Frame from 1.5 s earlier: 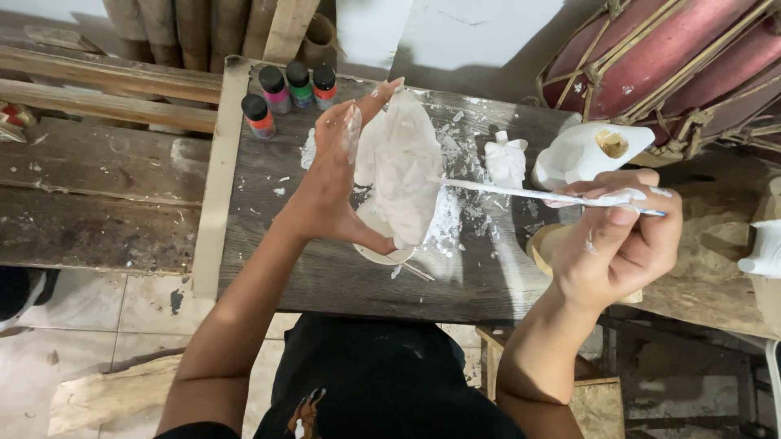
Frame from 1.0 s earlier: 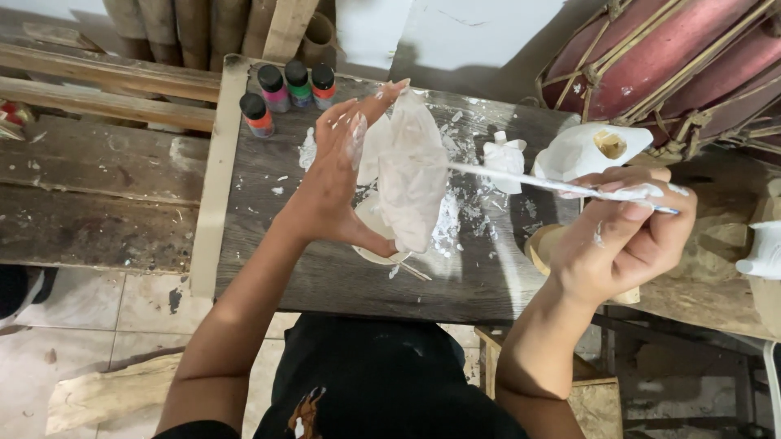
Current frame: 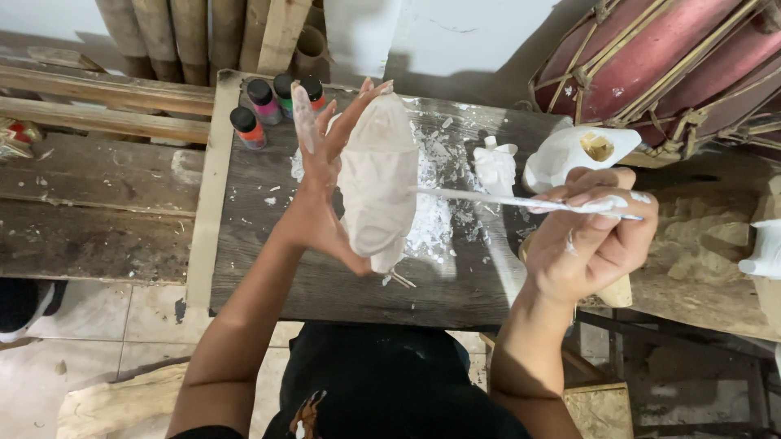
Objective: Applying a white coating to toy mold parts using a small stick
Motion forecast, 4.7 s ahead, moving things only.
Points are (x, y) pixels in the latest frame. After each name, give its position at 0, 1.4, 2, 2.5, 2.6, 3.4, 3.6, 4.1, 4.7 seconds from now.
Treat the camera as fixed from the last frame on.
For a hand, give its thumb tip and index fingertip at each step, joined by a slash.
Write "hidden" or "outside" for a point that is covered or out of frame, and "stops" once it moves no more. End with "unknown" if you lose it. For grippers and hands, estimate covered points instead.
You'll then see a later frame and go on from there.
white carved puppet head: (379, 180) (369, 185) (397, 181) (436, 186) (444, 191) (395, 146) (391, 138) (386, 127) (391, 136)
thin white-coated brush stick: (527, 202) (517, 175) (532, 173) (553, 191) (563, 186) (413, 234) (393, 233) (440, 232) (510, 231)
left hand: (375, 274)/(330, 107) (369, 270)/(325, 90) (389, 276)/(330, 107) (420, 264)/(391, 154) (425, 265)/(410, 181) (400, 219)/(351, 123) (394, 214)/(341, 111) (387, 206)/(337, 102) (386, 207)/(355, 115)
right hand: (607, 215)/(597, 207) (598, 189)/(589, 184) (606, 190)/(596, 184) (635, 204)/(617, 202) (641, 205)/(623, 205) (412, 239)/(400, 233) (391, 243)/(383, 238) (388, 254)/(369, 255) (565, 226)/(554, 222)

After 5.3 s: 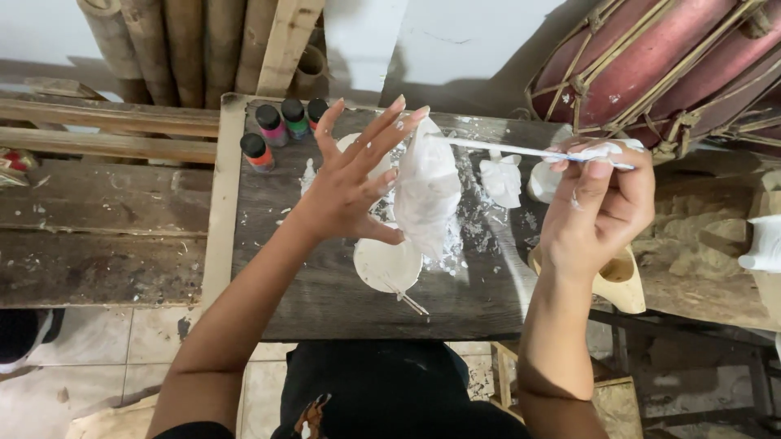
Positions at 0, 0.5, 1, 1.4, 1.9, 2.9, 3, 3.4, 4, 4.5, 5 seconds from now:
white carved puppet head: (427, 187) (428, 182) (432, 188) (435, 192) (438, 195) (445, 203) (445, 204) (448, 206) (451, 204) (444, 201) (431, 197)
thin white-coated brush stick: (531, 151) (527, 194) (547, 187) (568, 211) (583, 215) (584, 209) (584, 213) (589, 212) (586, 205) (568, 223) (603, 219)
left hand: (411, 252)/(404, 174) (417, 245)/(405, 171) (417, 252)/(414, 185) (420, 252)/(422, 195) (440, 243)/(429, 206) (442, 254)/(433, 215) (443, 254)/(435, 216) (442, 255)/(437, 219) (449, 244)/(443, 216) (444, 236)/(433, 211) (414, 266)/(404, 201)
right hand: (604, 163)/(596, 162) (591, 201)/(580, 198) (619, 200)/(612, 194) (643, 220)/(633, 210) (662, 225)/(653, 215) (667, 226)/(649, 215) (668, 228)/(652, 216) (657, 222)/(644, 208) (650, 227)/(636, 211) (634, 236)/(613, 225) (701, 239)/(687, 235)

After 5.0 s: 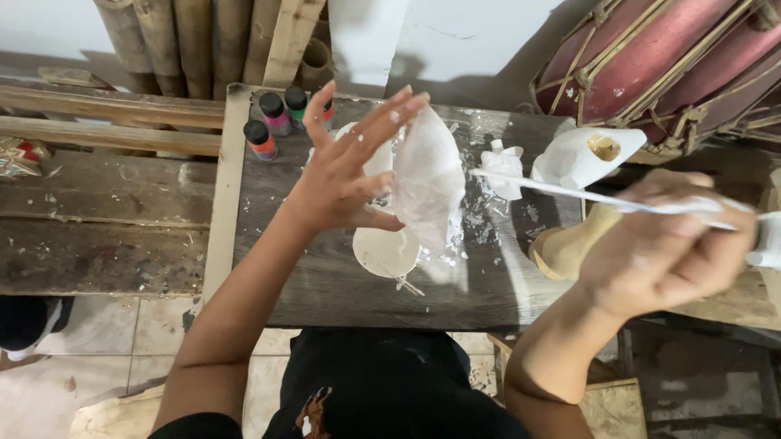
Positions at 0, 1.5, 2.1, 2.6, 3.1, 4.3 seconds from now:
white carved puppet head: (428, 176) (395, 170) (421, 193) (425, 193) (437, 199) (440, 201)
thin white-coated brush stick: (600, 199) (466, 245) (548, 176) (556, 174) (564, 164) (574, 179)
left hand: (411, 247)/(401, 176) (396, 229)/(344, 163) (400, 239)/(398, 182) (432, 243)/(400, 194) (439, 247)/(413, 208) (446, 244)/(419, 212)
right hand: (697, 215)/(684, 213) (475, 249)/(467, 248) (633, 190)/(622, 186) (637, 184)/(622, 184) (646, 175)/(629, 175) (655, 196)/(638, 192)

